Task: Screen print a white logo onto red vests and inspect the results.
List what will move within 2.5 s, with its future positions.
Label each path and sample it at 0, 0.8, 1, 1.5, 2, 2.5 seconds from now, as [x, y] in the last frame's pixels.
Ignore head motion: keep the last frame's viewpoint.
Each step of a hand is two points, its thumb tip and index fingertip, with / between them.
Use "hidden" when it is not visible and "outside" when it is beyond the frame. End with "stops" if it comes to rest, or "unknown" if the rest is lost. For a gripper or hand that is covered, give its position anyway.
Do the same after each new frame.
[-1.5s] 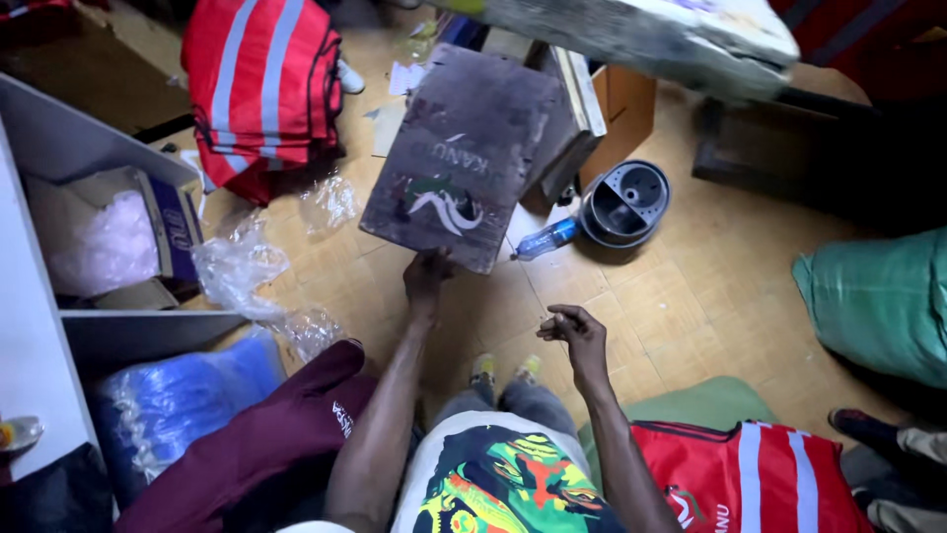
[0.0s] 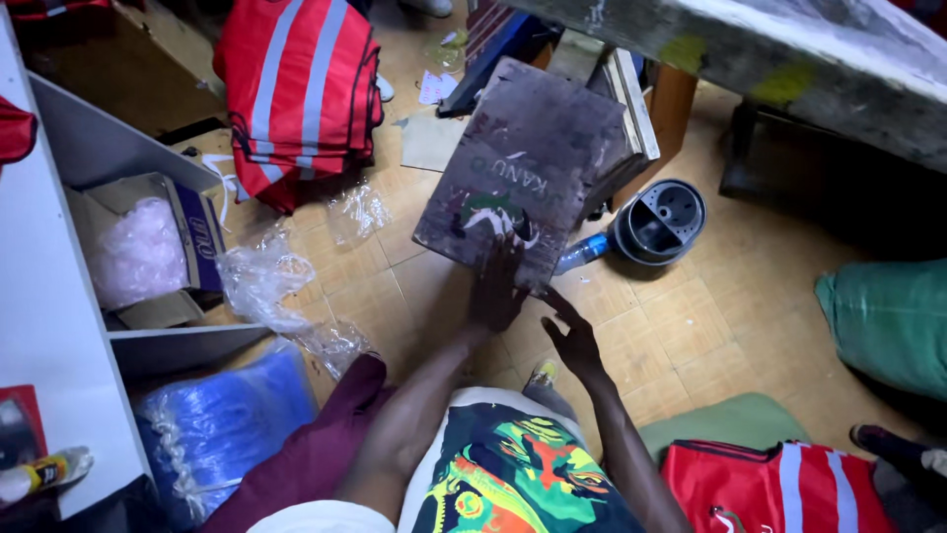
dark printing platen with faded logo: [518, 170] [392, 69] [392, 69] hidden hidden hidden
red vest with white KANU logo: hidden [912, 181] [912, 181] [912, 181] [660, 209] [586, 189]
left hand: [531, 288]/[523, 241] [505, 283]/[508, 277] [514, 286]/[510, 283] [509, 253]/[523, 263] [525, 284]/[529, 290] [512, 318]/[520, 287]
right hand: [540, 318]/[542, 293] [562, 318]/[549, 304] [561, 318]/[546, 305] [567, 303]/[559, 290] [604, 332]/[604, 311] [565, 341]/[582, 293]

